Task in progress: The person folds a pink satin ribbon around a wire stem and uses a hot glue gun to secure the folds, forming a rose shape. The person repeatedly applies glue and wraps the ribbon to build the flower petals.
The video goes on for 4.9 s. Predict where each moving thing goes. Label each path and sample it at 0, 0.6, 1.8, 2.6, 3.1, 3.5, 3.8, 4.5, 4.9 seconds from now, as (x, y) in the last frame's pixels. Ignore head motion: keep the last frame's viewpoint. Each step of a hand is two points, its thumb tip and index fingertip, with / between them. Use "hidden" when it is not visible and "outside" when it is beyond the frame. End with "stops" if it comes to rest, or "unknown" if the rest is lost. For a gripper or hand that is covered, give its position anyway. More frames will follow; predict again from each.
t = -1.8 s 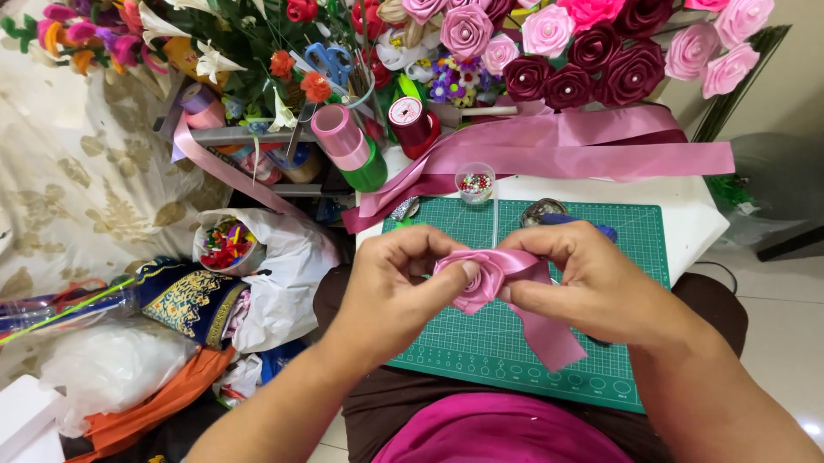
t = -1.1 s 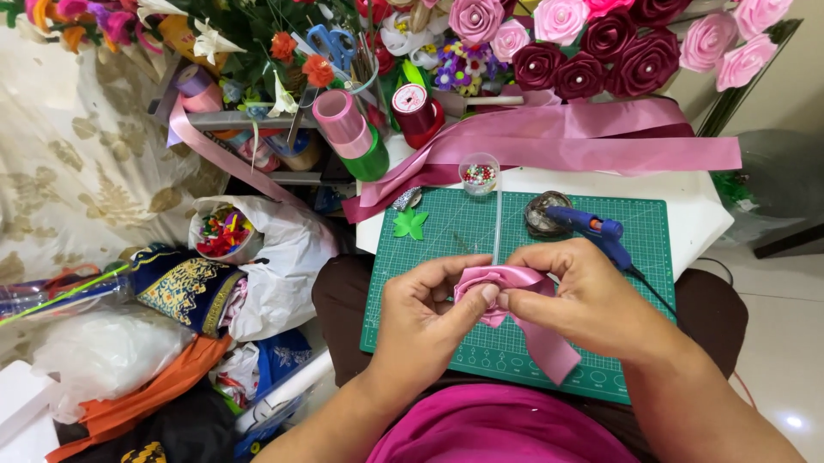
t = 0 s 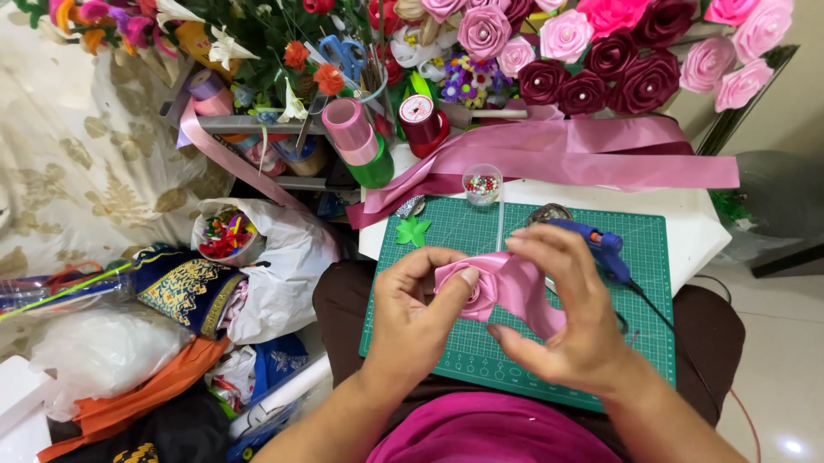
pink satin ribbon rose on a wire stem: (474, 287) (477, 290) (488, 295) (425, 259) (429, 228) (442, 224) (446, 224) stops
blue hot glue gun: (596, 244) (596, 244) (596, 244) (596, 244) (590, 236) (590, 276) (554, 276) stops
left hand: (473, 272)/(474, 272) (472, 279)/(470, 272) (495, 296)/(493, 280) (420, 246)/(425, 233) (425, 214)/(430, 217) (439, 210)/(447, 214) (445, 210)/(452, 217) stops
right hand: (491, 323)/(513, 246) (497, 301)/(483, 280) (497, 299)/(488, 287) (657, 259)/(672, 247) (583, 252)/(587, 251) (580, 306)/(566, 298) (544, 306)/(535, 304) (548, 300)/(547, 319) (548, 303)/(545, 302)

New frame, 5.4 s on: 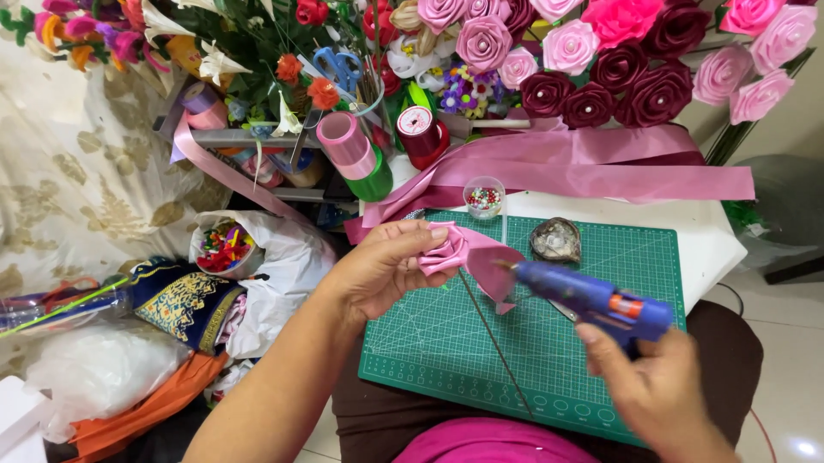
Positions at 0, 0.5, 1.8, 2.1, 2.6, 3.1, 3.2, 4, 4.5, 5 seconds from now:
pink satin ribbon rose on a wire stem: (445, 250) (426, 250) (492, 338) (499, 340) (509, 347) (499, 332) (490, 327) (486, 322) (504, 340) (494, 325)
blue hot glue gun: (596, 304) (600, 249) (606, 257) stops
left hand: (445, 235)/(449, 241) (424, 235)/(434, 242) (502, 340)/(498, 323) (504, 347)/(497, 302) (518, 346)/(513, 333) (505, 327)/(504, 320) (493, 317)/(493, 317) (484, 317)/(484, 308) (514, 345)/(504, 297) (494, 319)/(500, 305)
right hand: (587, 333)/(590, 351) (595, 265)/(604, 248) (534, 354)/(500, 340) (500, 347)/(500, 336) (517, 349)/(516, 354) (506, 353)/(507, 315) (506, 358)/(526, 291) (519, 338)/(499, 312) (513, 347)/(499, 325) (503, 327)/(496, 318)

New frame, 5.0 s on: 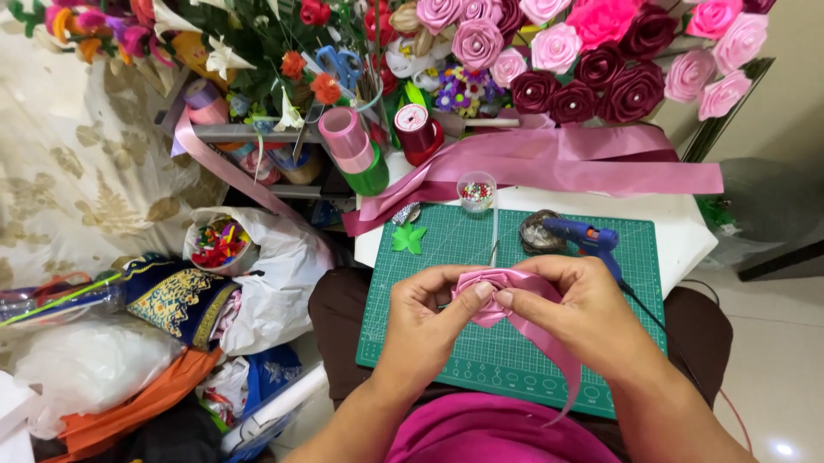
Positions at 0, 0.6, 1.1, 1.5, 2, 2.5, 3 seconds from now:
pink satin ribbon rose on a wire stem: (488, 295) (445, 220) (437, 207) (433, 210) (447, 214) stops
blue hot glue gun: (587, 239) (587, 239) (580, 246) (623, 251) (551, 251) stops
left hand: (488, 287)/(494, 276) (442, 204)/(450, 202) (441, 187)/(447, 193) (433, 194)/(442, 197) (447, 198)/(455, 203) (448, 194)/(459, 199) (451, 193)/(461, 198)
right hand: (497, 298)/(490, 291) (682, 242)/(694, 229) (574, 262)/(585, 250) (612, 266)/(599, 269) (547, 265)/(553, 295) (550, 263)/(553, 284) (551, 261)/(553, 277)

